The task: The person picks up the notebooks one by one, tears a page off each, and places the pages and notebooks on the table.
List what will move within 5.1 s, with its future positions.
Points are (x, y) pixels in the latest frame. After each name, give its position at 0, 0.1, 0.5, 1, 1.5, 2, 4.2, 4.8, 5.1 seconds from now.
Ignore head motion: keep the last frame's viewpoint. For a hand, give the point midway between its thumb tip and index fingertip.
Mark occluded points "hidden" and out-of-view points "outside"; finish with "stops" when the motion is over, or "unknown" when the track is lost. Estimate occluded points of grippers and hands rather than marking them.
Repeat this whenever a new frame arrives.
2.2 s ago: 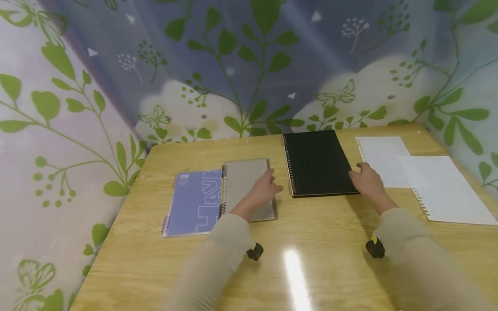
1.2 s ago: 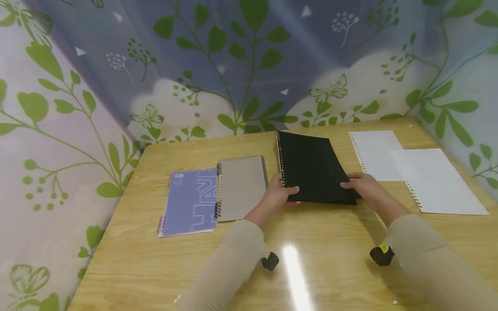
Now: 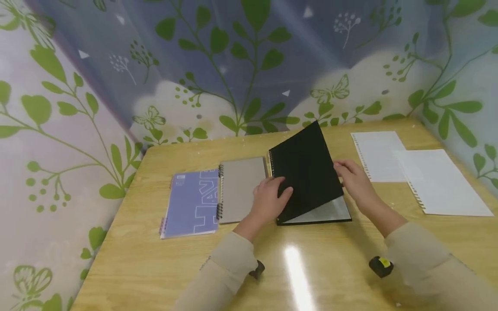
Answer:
black spiral notebook: (308, 181) (303, 181) (298, 186) (278, 185) (273, 187) (273, 189) hidden (272, 188) (272, 188)
white lined notebook page: (328, 211) (328, 211) (328, 211) (328, 211) (306, 184) (305, 185) (306, 182) stops
left hand: (287, 181) (286, 170) (276, 155) (231, 164) (219, 194) (218, 195) unknown
right hand: (327, 163) (317, 157) (280, 162) (332, 172) (323, 180) (321, 177) (324, 163) (323, 172) (322, 175)

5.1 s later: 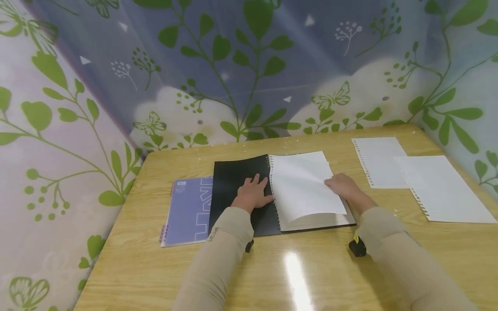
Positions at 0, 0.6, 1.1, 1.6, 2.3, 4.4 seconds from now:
white lined notebook page: (306, 187) (310, 191) (312, 190) (314, 192) (316, 190) (420, 244)
right hand: (324, 180) (328, 176) (335, 194) (342, 197) (344, 197) (435, 216)

